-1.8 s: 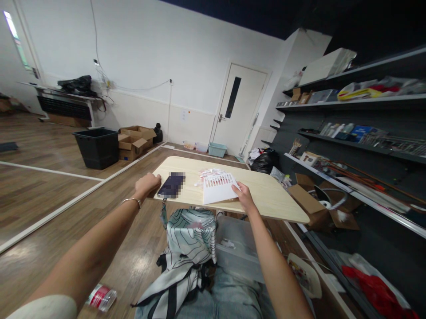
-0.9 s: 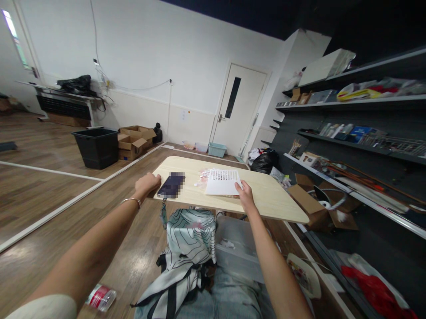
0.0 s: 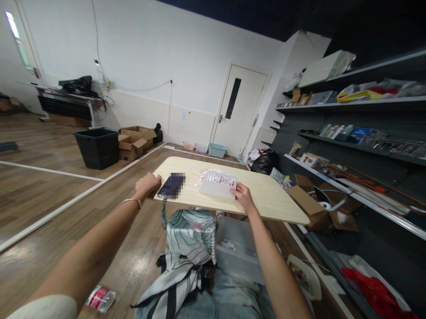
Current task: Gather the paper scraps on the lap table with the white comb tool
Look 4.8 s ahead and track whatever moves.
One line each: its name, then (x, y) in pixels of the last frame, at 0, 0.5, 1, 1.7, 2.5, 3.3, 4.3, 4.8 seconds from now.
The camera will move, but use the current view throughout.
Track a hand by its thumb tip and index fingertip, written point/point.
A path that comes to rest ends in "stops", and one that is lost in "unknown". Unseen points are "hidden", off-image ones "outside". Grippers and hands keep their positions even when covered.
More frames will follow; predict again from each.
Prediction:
right hand: (229, 189)/(230, 185) (227, 191)/(227, 188) (228, 190)/(227, 189) stops

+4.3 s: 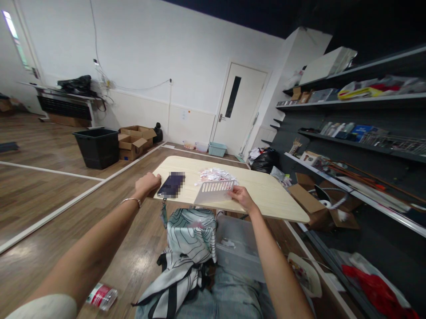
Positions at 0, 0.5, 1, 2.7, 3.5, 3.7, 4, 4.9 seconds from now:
white slotted comb tool: (214, 191) (215, 189) (215, 189) (230, 182) (229, 183) (229, 182) (232, 183) (242, 185)
right hand: (227, 193)/(225, 191) (227, 191)/(227, 191) (227, 193)/(227, 191) (241, 183)/(240, 183) stops

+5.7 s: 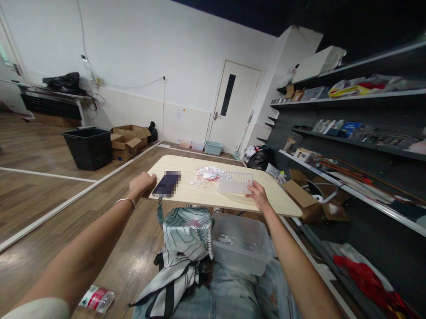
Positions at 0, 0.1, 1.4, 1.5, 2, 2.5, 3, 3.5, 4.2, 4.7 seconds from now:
white slotted comb tool: (236, 183) (236, 183) (239, 190) (239, 190) (236, 190) (242, 196) (244, 199) (246, 201) (243, 195) (243, 197)
right hand: (247, 186)/(248, 184) (248, 187)/(248, 184) (249, 191)/(248, 191) (249, 191)/(248, 191) (246, 192)/(245, 192) stops

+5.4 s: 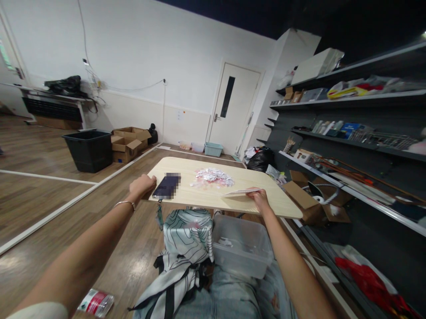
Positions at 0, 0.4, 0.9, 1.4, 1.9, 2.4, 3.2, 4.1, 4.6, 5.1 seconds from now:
white slotted comb tool: (242, 193) (242, 187) (240, 188) (239, 190) (237, 189) (238, 192) (237, 195) (238, 197) (243, 203) (245, 204)

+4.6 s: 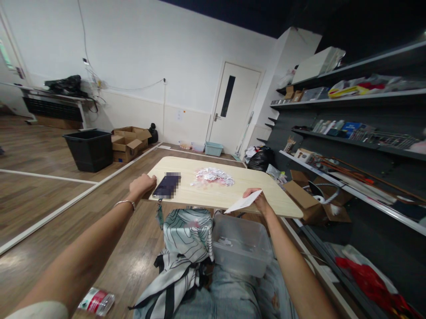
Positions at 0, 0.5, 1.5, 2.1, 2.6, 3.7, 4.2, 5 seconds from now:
white slotted comb tool: (243, 202) (245, 203) (241, 198) (241, 197) (242, 199) (238, 192) (235, 187) (231, 187)
right hand: (245, 192)/(246, 198) (245, 192)/(247, 198) (248, 195)/(244, 196) (249, 195)/(244, 195) (249, 195)/(245, 196) (247, 191)/(247, 191) (244, 189)/(243, 186) (240, 191)/(239, 189)

